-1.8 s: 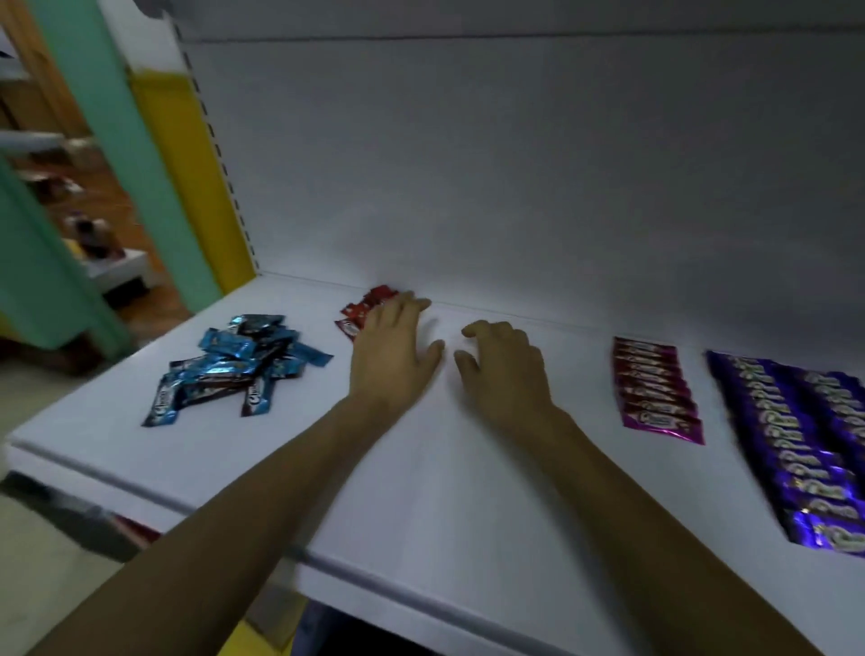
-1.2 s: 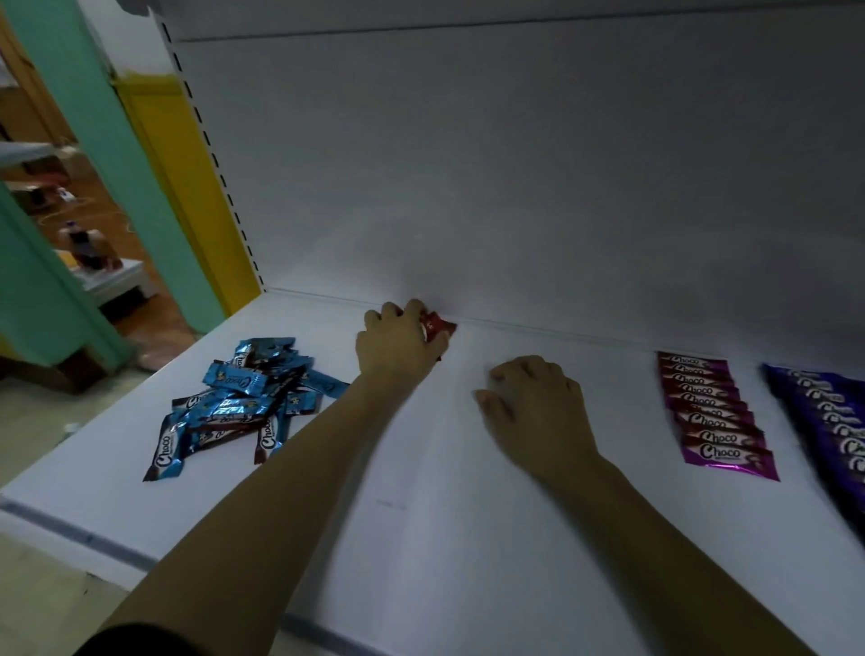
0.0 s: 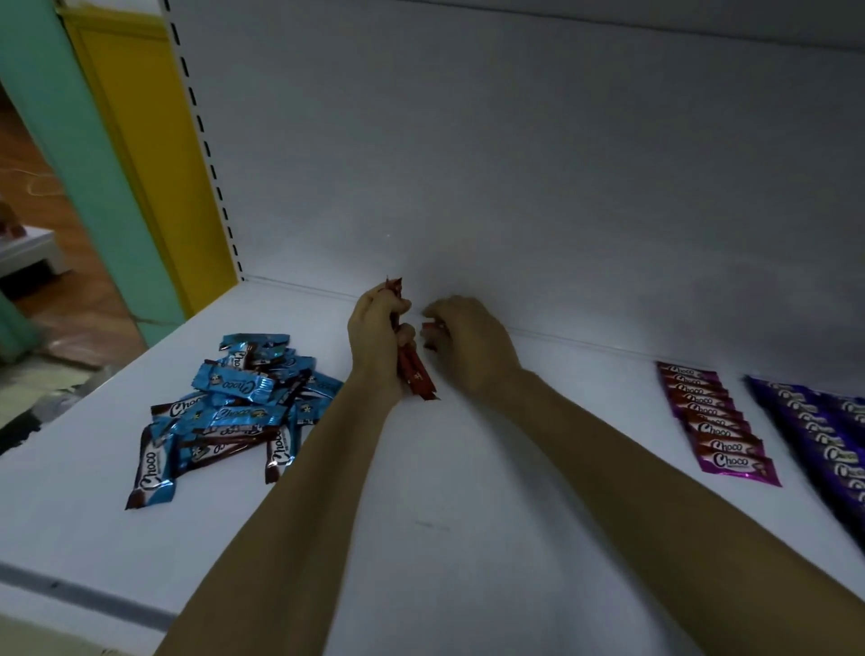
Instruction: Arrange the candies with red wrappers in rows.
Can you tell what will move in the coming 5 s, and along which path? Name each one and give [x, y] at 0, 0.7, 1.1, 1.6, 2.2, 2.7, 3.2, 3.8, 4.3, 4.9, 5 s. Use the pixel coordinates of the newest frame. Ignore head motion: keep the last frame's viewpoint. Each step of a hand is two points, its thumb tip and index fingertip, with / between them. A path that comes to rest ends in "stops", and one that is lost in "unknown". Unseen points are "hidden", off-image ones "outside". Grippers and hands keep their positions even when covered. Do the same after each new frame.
bunch of red-wrapped candies: [407, 345] [415, 355] [439, 358] [506, 359] [475, 358] [484, 327] [538, 374] [519, 370] stops
red Choco candy: hidden hidden hidden hidden hidden [521, 318] [604, 374] [661, 362] [628, 419] [611, 367] [628, 368]
left hand: [401, 308]/[404, 295] [407, 307]/[411, 297] [415, 301]/[411, 281] [456, 312]/[450, 293] [473, 311]/[504, 306] [500, 314]/[494, 305] [562, 385]/[560, 339] [541, 381]/[536, 344] [544, 382]/[536, 343] stops
right hand: [428, 335]/[428, 334] [444, 382]/[456, 377] [437, 339]/[425, 359] [495, 345]/[496, 328] [481, 295]/[460, 295] [512, 356]/[500, 356] [578, 372]/[576, 381] [650, 371]/[643, 364] [616, 419]/[587, 419] [582, 363]/[595, 355] [582, 374]/[589, 368]

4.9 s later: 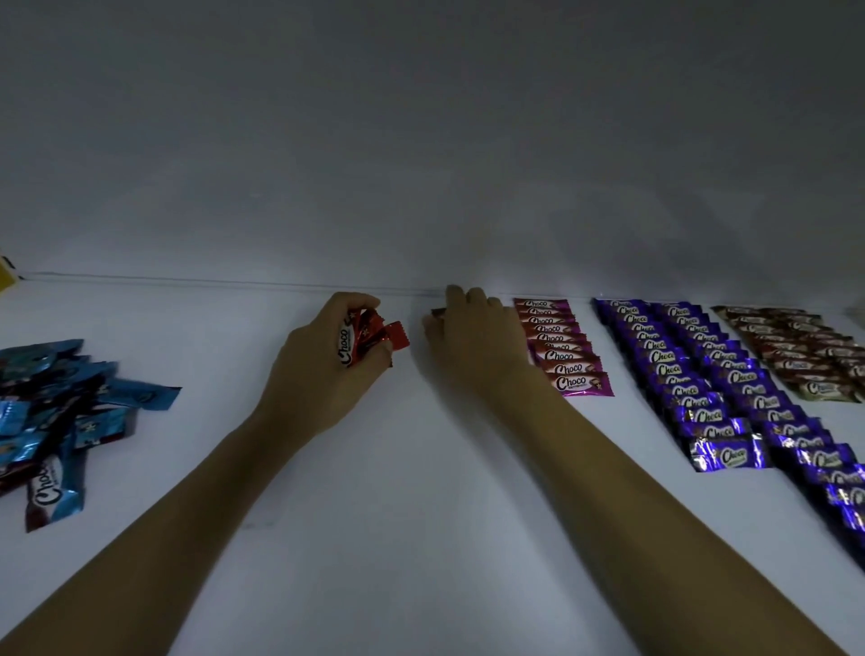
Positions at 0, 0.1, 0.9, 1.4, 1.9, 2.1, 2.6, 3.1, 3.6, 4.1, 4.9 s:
bunch of red-wrapped candies: [359, 335] [361, 336] [355, 328] [355, 328] [344, 322] [345, 323] [349, 324] [349, 321] [363, 334] stops
red Choco candy: [439, 312] [453, 311] [451, 300] stops
red Choco candy: [393, 335] [395, 337] [390, 323] [416, 309] [411, 363] [448, 341] [454, 317] [444, 312] stops
red Choco candy: hidden hidden hidden hidden hidden hidden hidden [379, 353] [416, 354] [482, 287] [457, 321]
left hand: [389, 339]/[375, 299] [390, 341]/[376, 300] [391, 337]/[370, 283] [382, 336]/[370, 294] [371, 328]/[355, 290] [371, 327]/[355, 291] [376, 328]/[359, 291] [371, 311]/[368, 277] [387, 336]/[380, 298] [382, 325]/[370, 290] [384, 328]/[372, 293]
right hand: [432, 312]/[450, 302] [432, 324]/[446, 316] [414, 299]/[406, 334] [455, 323]/[446, 312] [400, 342]/[411, 356] [438, 344]/[453, 325] [477, 302]/[467, 295] [382, 331]/[372, 339] [413, 346]/[408, 330] [464, 295]/[473, 301] [470, 294]/[460, 300]

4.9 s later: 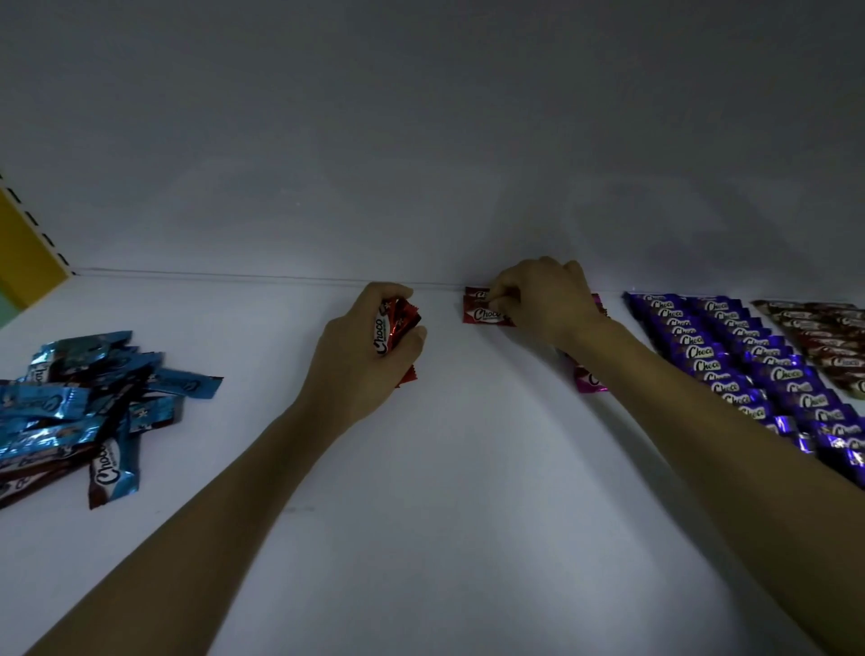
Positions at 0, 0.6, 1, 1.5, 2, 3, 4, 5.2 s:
bunch of red-wrapped candies: [395, 326] [365, 303] [373, 310] [378, 315] [379, 315] [350, 331] [384, 302] [394, 310]
red Choco candy: hidden [390, 344] [446, 318] [448, 368] [483, 330] hidden [481, 324] [481, 324]
red Choco candy: hidden hidden hidden hidden hidden [427, 323] [482, 341] [480, 339]
left hand: [416, 321]/[404, 287] [386, 288]/[381, 269] [398, 303]/[392, 286] [405, 307]/[397, 287] [405, 308]/[397, 287] [360, 301]/[357, 278] [425, 314]/[398, 302] [418, 315]/[404, 305]
right hand: [499, 288]/[489, 294] [393, 342]/[393, 360] [471, 304]/[477, 315] [463, 344]/[457, 347] [489, 329]/[500, 315] [448, 329]/[437, 332] [495, 311]/[501, 312] [510, 323]/[499, 320]

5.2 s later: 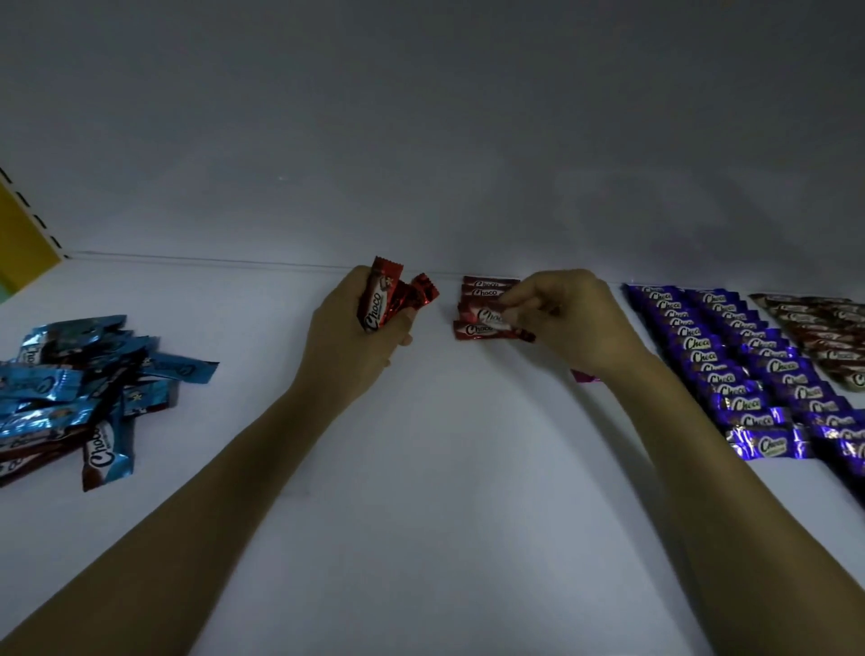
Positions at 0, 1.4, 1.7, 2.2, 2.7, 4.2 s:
red Choco candy: [487, 315] [481, 341] stops
red Choco candy: [420, 291] [435, 302] [436, 303] [436, 302] [443, 306] [507, 283]
left hand: [416, 302]/[402, 291] [427, 312]/[414, 293] [426, 314]/[413, 292] [428, 313]/[413, 294] [442, 322]/[430, 307] [407, 304]/[410, 287]
right hand: [509, 312]/[498, 308] [490, 323]/[486, 302] [489, 324]/[492, 306] [495, 315]/[496, 296] [455, 307]/[449, 311] [505, 284]/[487, 265]

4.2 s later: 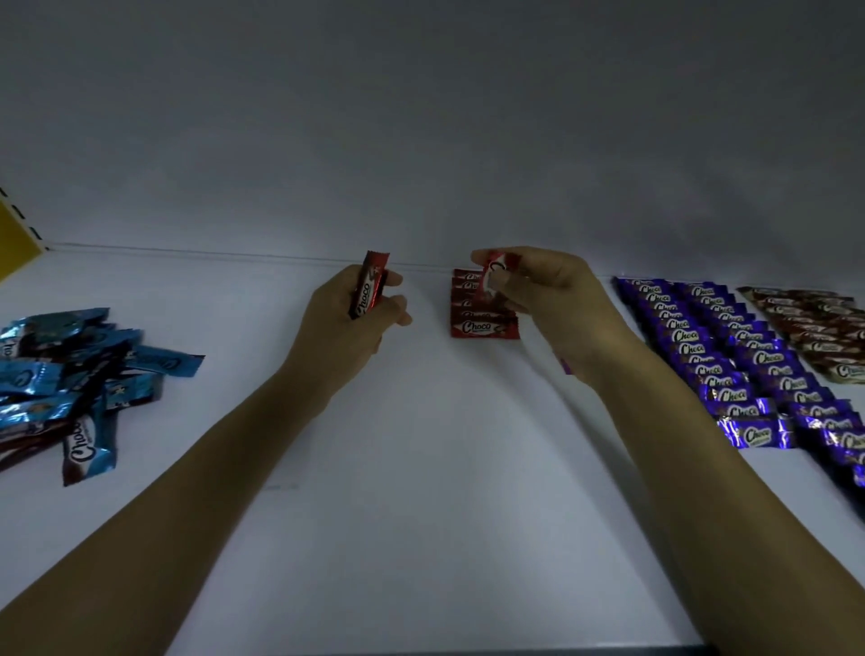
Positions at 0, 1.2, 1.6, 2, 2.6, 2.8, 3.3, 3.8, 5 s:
bunch of red-wrapped candies: [369, 285] [386, 292] [388, 291] [354, 279] [360, 291] [363, 295] [401, 308] [391, 341] [389, 316]
red Choco candy: [496, 275] [478, 340] stops
red Choco candy: hidden [405, 296] [461, 290] [443, 308] [471, 352] [485, 359] [476, 357] stops
red Choco candy: hidden hidden hidden hidden hidden hidden hidden [439, 279] [481, 370]
left hand: [396, 296]/[399, 279] [403, 281]/[417, 285] [411, 289]/[422, 298] [377, 277]/[386, 279] [389, 283]/[395, 287] [387, 286]/[396, 288] [429, 303]/[437, 261] [415, 279]/[453, 288] [392, 276]/[418, 284]
right hand: [495, 276]/[477, 257] [468, 298]/[467, 306] [470, 277]/[476, 285] [453, 297]/[450, 296] [482, 347]/[482, 341] [487, 347]/[486, 343] [455, 287]/[446, 287] [480, 275]/[461, 278] [496, 355]/[493, 347]

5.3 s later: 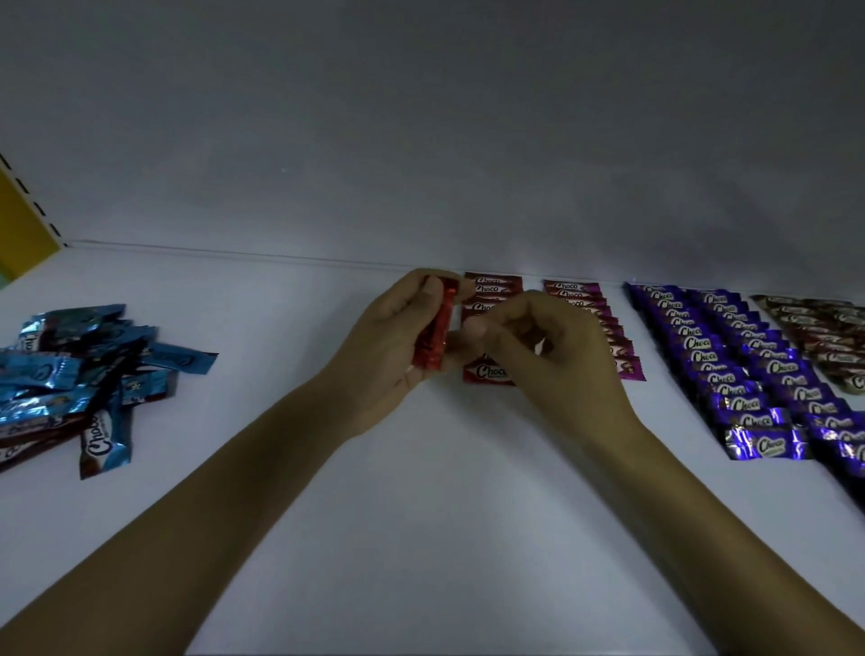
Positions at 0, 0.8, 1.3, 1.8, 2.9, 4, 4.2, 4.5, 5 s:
red Choco candy: [441, 319] [494, 321] [499, 384] [489, 384] [505, 383] stops
red Choco candy: hidden hidden [401, 338] [426, 324] [507, 355] [505, 404] stops
pile of blue-wrapped candies: [70, 381] [70, 381] [70, 381] [70, 381] [70, 381] [70, 381] [70, 381] [70, 381] [119, 352]
left hand: [441, 284]/[473, 292] [432, 273]/[451, 292] [385, 296]/[414, 268] [434, 303]/[433, 285] [420, 285]/[434, 286] [383, 350]/[383, 328] [291, 415]/[267, 353] [170, 446]/[35, 322] [111, 330]/[110, 281]
right hand: [472, 326]/[472, 332] [511, 315]/[487, 314] [502, 379]/[492, 364] [492, 370]/[491, 353] [502, 349]/[494, 317] [467, 353]/[472, 359] [283, 364]/[285, 347] [192, 377]/[197, 358] [205, 379]/[199, 378]

